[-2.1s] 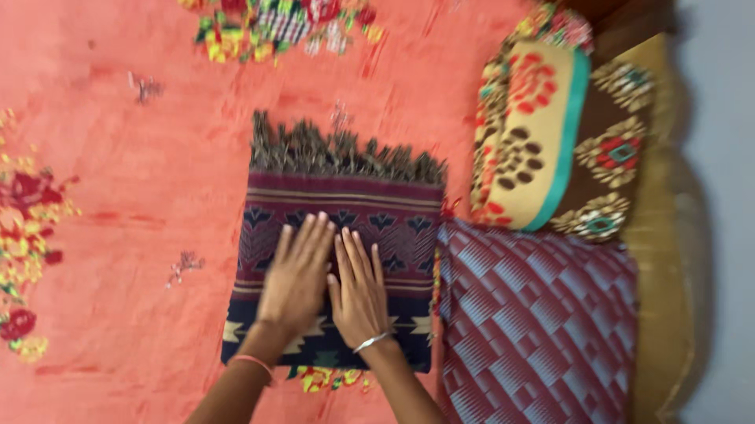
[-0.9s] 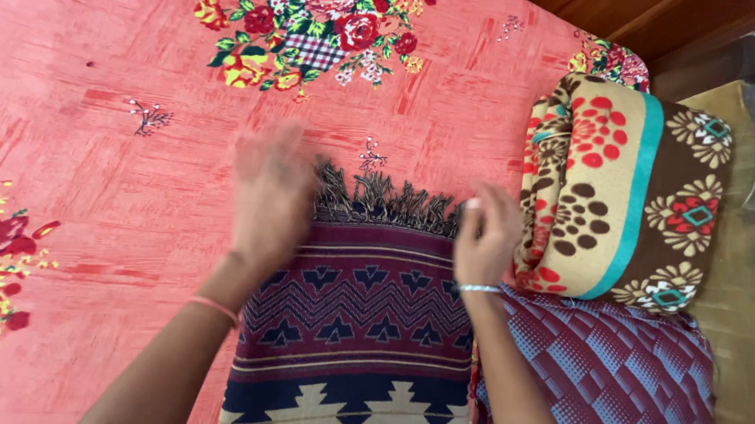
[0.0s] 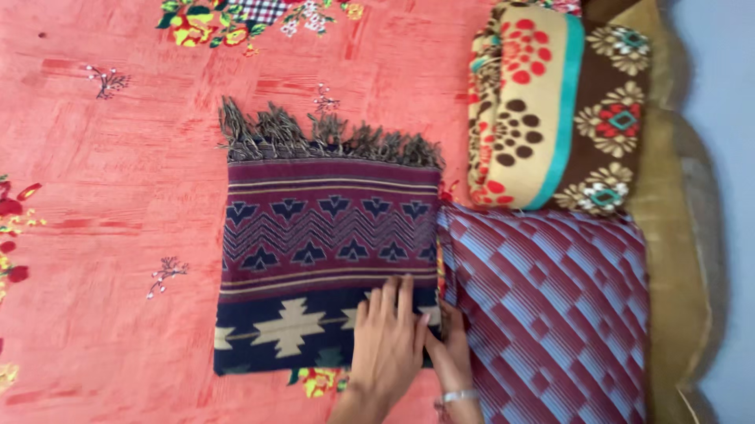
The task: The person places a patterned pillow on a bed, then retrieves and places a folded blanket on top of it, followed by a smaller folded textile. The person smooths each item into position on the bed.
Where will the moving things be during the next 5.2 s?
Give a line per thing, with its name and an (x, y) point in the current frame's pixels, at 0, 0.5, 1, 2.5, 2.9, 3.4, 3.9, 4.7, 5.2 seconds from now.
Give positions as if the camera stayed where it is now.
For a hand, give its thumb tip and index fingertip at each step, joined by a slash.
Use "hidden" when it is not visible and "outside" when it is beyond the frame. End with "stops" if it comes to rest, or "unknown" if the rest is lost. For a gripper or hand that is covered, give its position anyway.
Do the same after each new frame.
folded maroon and navy fringed shawl: (328, 253) (325, 374) outside (228, 371) outside hidden outside outside (729, 140)
left hand: (427, 317)/(404, 279) (444, 271)/(431, 240) (309, 272)/(310, 225) outside/(124, 389) outside outside outside (590, 185)/(579, 153) (551, 234)/(530, 209)
right hand: (424, 321)/(435, 303) (397, 415)/(421, 347) outside (365, 380)/(407, 348) (391, 413)/(392, 393) outside outside outside (735, 240)/outside

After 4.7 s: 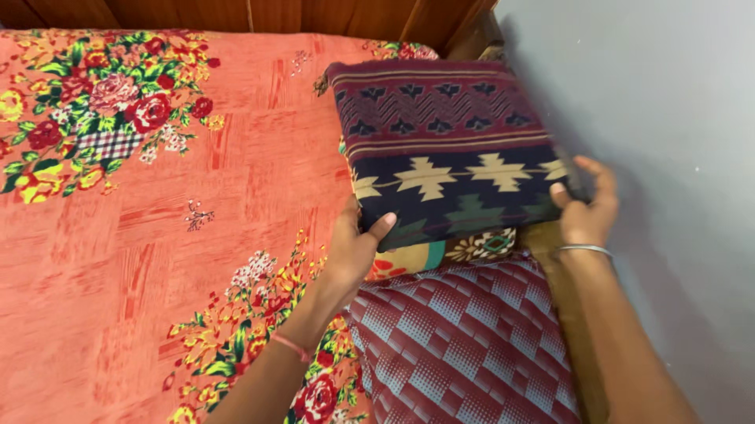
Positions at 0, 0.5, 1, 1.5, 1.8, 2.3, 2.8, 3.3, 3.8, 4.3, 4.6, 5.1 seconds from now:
folded maroon and navy fringed shawl: (446, 141) (435, 176) (446, 168) (431, 175) (433, 171) (434, 164) (431, 156) (439, 153) (444, 163) (434, 148) stops
left hand: (387, 221)/(377, 197) (383, 266)/(368, 248) (452, 134)/(443, 72) (445, 139)/(438, 95) (440, 138)/(439, 98) (431, 182)/(417, 141) (424, 177)/(417, 132) (401, 223)/(394, 182) (298, 325)/(313, 265) outside outside outside
right hand: (550, 192)/(570, 167) (527, 227)/(542, 211) (483, 116)/(505, 85) (465, 130)/(490, 99) (460, 125)/(490, 91) (471, 177)/(503, 146) (471, 171)/(503, 139) (467, 194)/(494, 170) (449, 243)/(481, 215) outside/(198, 422) outside outside

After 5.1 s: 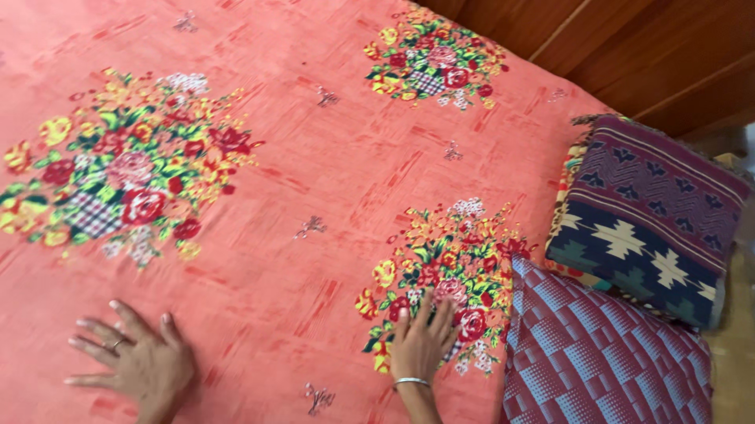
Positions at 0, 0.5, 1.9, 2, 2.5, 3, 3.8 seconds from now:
left hand: (169, 314)/(111, 301) (319, 364)/(325, 319) outside/(214, 322) outside/(204, 305) outside unknown
right hand: (404, 310)/(431, 289) (348, 383)/(367, 344) outside outside outside unknown

